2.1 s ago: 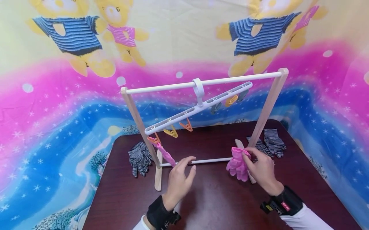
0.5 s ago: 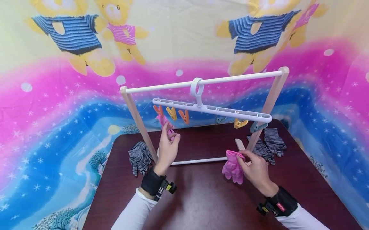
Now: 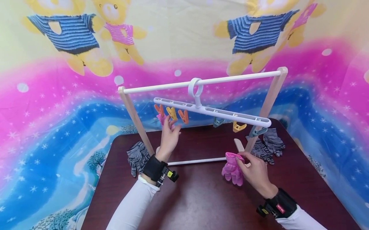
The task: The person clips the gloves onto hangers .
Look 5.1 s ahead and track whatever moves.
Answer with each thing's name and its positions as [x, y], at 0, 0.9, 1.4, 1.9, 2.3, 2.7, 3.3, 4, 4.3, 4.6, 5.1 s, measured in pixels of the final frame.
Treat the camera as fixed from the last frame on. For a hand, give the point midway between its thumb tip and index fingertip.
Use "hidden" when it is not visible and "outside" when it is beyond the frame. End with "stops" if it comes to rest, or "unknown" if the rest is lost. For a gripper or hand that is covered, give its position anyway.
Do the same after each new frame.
pink glove: [233, 169] [231, 169] [229, 170] [222, 169] [217, 166] [209, 161] [199, 158] [191, 152] [190, 151] [188, 149] [184, 148]
left hand: [177, 119] [174, 112] [173, 111] [174, 112] [174, 113] [175, 114] [177, 114] stops
right hand: [240, 157] [238, 158] [235, 158] [228, 158] [221, 155] [213, 150] [201, 144] [190, 139] [188, 137] [186, 135] [182, 133]

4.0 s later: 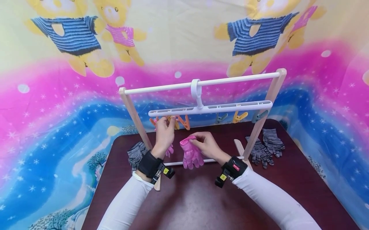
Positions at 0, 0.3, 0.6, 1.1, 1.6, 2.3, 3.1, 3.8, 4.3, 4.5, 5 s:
pink glove: [191, 152] [190, 151] [188, 149] [185, 148] [183, 148] [182, 145] [181, 144] stops
right hand: [191, 140] [189, 138] [187, 136] [183, 134] [181, 131] [182, 127] stops

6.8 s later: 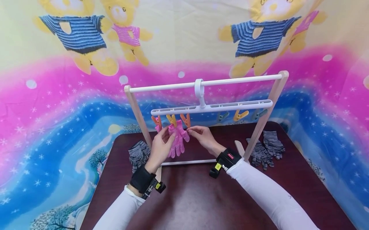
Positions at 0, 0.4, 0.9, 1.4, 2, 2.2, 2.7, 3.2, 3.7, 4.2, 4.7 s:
left hand: [174, 129] [172, 134] [170, 139] [168, 145] [169, 159] [169, 164] [170, 172] [167, 175] [160, 174] [153, 172] [147, 167]
right hand: [190, 130] [194, 134] [196, 142] [195, 151] [194, 158] [195, 161] [195, 166] [192, 173] [193, 173] [188, 173] [181, 174]

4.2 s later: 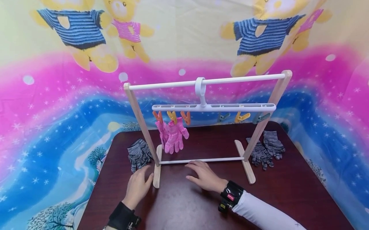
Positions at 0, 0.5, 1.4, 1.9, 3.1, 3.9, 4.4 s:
left hand: [152, 170] [146, 166] [144, 153] [144, 149] [143, 149] [143, 153] [139, 155]
right hand: [188, 172] [181, 173] [174, 177] [171, 177] stops

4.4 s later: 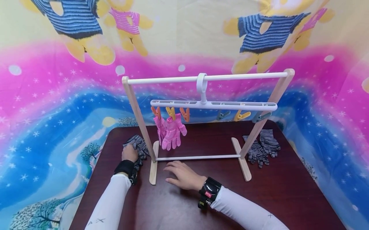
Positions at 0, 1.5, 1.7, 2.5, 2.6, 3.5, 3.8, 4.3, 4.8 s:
gray striped knit glove: [138, 149] [133, 148] [132, 149] [130, 150] [130, 150] [134, 163] [138, 166] [147, 165] [159, 163]
left hand: [136, 152] [126, 141] [126, 142] [123, 145] [123, 146] [126, 159] [130, 162] [139, 162] [153, 159]

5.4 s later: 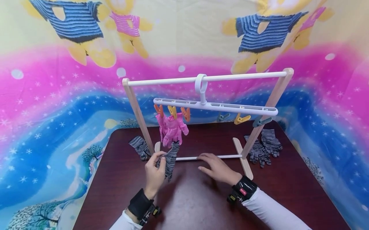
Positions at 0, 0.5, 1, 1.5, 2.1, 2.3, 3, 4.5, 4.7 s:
gray striped knit glove: [170, 160] [177, 157] [180, 152] [182, 148] [184, 145] stops
left hand: [166, 156] [172, 152] [175, 148] [178, 144] [180, 140] stops
right hand: [200, 164] [202, 154] [201, 137] [194, 119] [189, 115] [188, 115] [188, 115] [184, 109] [184, 111]

